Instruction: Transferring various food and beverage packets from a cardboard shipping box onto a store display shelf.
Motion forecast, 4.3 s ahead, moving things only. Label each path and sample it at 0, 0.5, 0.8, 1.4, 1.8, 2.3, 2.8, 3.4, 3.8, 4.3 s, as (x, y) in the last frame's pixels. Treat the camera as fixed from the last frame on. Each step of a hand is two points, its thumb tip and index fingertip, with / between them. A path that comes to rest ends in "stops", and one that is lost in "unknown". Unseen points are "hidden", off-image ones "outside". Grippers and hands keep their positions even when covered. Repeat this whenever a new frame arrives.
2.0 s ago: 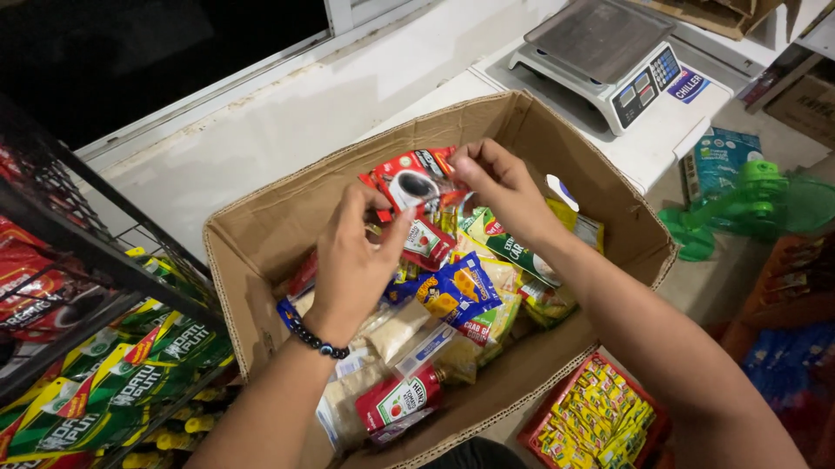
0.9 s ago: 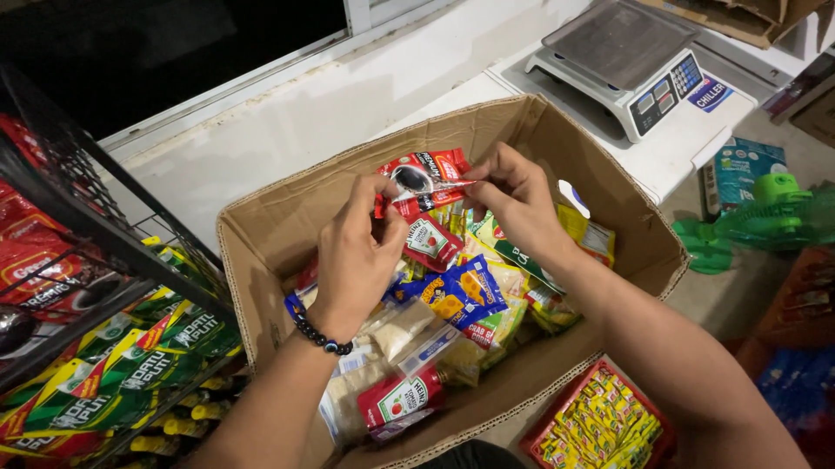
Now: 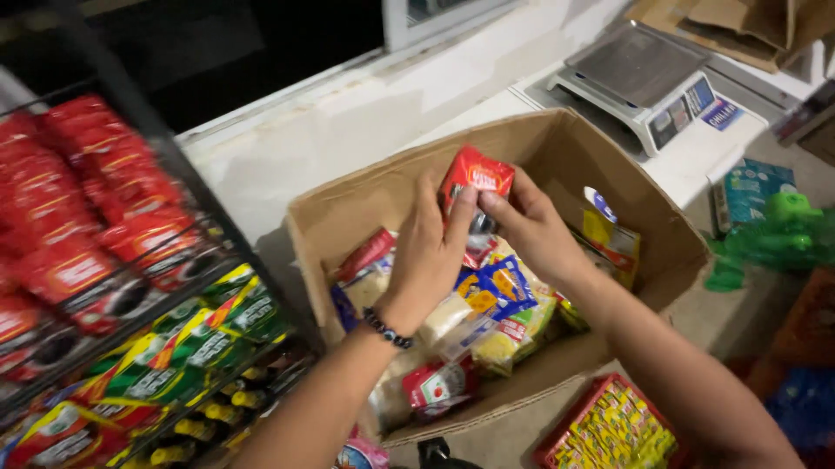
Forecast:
red Great Taste coffee packet: (476, 189) (390, 235) (279, 281) outside outside outside outside outside outside outside
left hand: (470, 192)/(443, 165) (374, 270)/(348, 222) (248, 318)/(254, 272) outside outside outside outside outside outside outside
right hand: (490, 196)/(482, 172) (434, 195)/(430, 210) (315, 226)/(337, 248) outside outside outside outside outside outside outside

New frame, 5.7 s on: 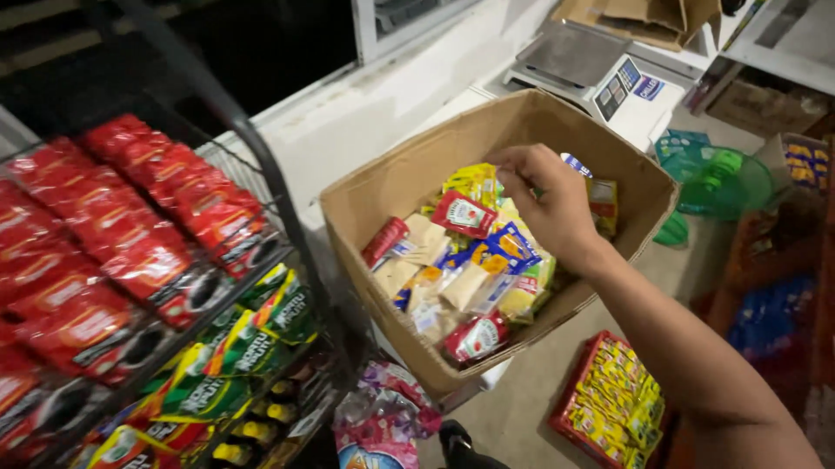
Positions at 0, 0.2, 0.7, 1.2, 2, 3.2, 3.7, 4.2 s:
clear sesame seed packet: (472, 289) (472, 289) (472, 289) (472, 289) (474, 218) (468, 163) (467, 164) (477, 166)
right hand: (500, 179)/(496, 165) (528, 177)/(525, 166) (519, 215)/(505, 203) (524, 261)/(488, 252) (490, 205)/(485, 206) (485, 175)/(482, 173) (483, 176)/(476, 172) (493, 145)/(490, 147)

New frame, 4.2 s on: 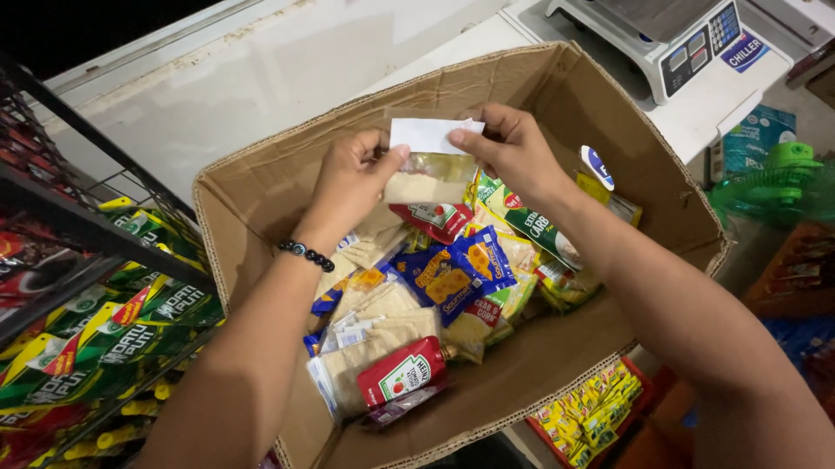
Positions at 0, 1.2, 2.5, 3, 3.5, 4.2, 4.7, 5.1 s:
clear sesame seed packet: (432, 160) (445, 147) (430, 182) (428, 191) (427, 193) (437, 180) (434, 148) (412, 163)
left hand: (405, 151)/(404, 155) (425, 165)/(423, 154) (428, 160)/(421, 151) (430, 160)/(426, 152) (427, 156)/(420, 152) (414, 151)/(422, 153) (424, 191)/(425, 176) (382, 177)/(356, 142)
right hand: (455, 136)/(452, 138) (485, 114)/(473, 111) (464, 151)/(462, 154) (472, 155)/(464, 156) (483, 150)/(478, 155) (477, 150)/(471, 155) (477, 147)/(471, 146) (441, 195)/(439, 191)

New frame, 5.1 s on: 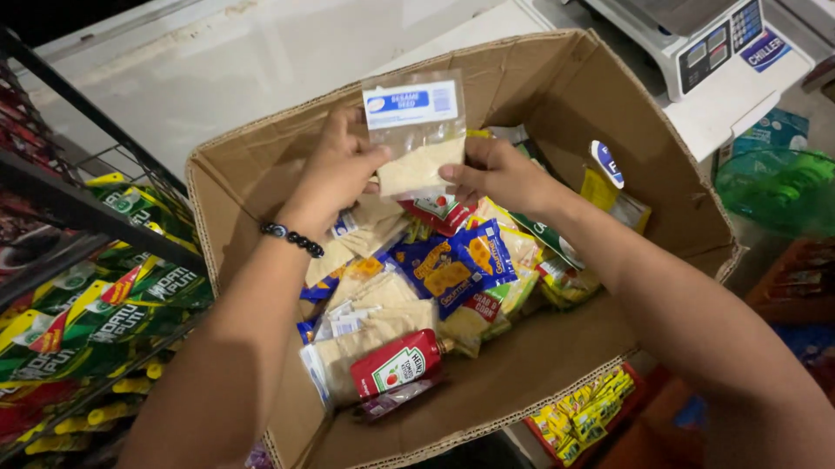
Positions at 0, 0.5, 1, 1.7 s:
clear sesame seed packet: (416, 134) (361, 201) (358, 229) (358, 229)
blue cheese powder packets: (458, 266) (447, 270) (462, 282) (417, 183)
left hand: (384, 151)/(360, 113) (347, 164)/(345, 128) (384, 204)/(381, 188) (397, 166)/(390, 137)
right hand: (444, 172)/(442, 169) (457, 255)/(429, 228) (453, 266)/(446, 239) (430, 175)/(436, 157)

